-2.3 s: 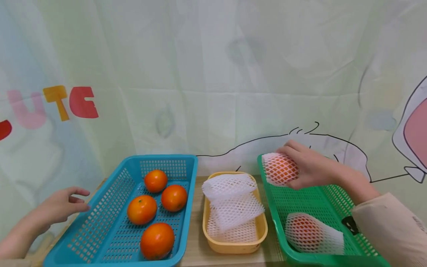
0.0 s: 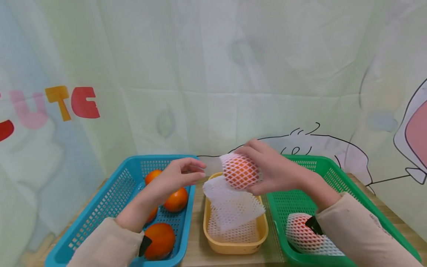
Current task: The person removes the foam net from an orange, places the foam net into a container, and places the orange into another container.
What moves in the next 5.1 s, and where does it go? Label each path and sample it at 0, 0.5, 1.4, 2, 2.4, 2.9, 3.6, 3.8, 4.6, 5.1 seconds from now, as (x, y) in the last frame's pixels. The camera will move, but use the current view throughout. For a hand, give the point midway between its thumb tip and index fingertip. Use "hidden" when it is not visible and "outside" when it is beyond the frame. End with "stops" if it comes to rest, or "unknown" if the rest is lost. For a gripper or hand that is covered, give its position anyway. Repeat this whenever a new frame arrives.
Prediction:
orange: hidden (232, 173) (224, 176) (211, 173) (193, 172) (153, 176) (133, 181) (134, 186) (134, 205) (135, 203)
white foam net: hidden (231, 173) (223, 176) (216, 174) (223, 173) (224, 199) (230, 217) (229, 218) (233, 221) (233, 221)

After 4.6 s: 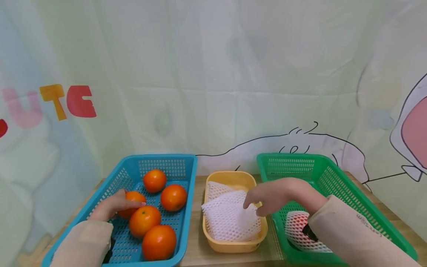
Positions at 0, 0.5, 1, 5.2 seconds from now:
orange: (301, 230) (301, 230) (301, 230) (299, 177)
white foam net: (304, 234) (304, 234) (304, 234) (301, 178)
left hand: (129, 196) (131, 192) (123, 183) unknown
right hand: (242, 211) (257, 203) (269, 201) (287, 176)

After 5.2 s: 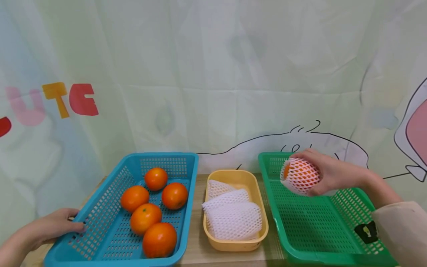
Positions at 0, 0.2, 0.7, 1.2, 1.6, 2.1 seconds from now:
orange: (300, 175) (299, 174) (294, 170) (292, 169) (288, 166) (278, 165)
white foam net: (302, 176) (301, 175) (295, 172) (293, 170) (289, 167) (279, 166)
right hand: (288, 175) (286, 173) (281, 170) (278, 168) (274, 165) (266, 162)

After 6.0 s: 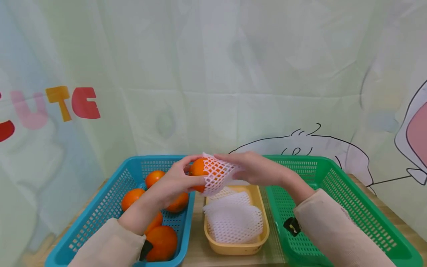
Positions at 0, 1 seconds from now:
orange: (206, 174) (165, 175)
white foam net: (220, 174) (228, 166)
left hand: (198, 167) (163, 166)
right hand: (214, 167) (225, 163)

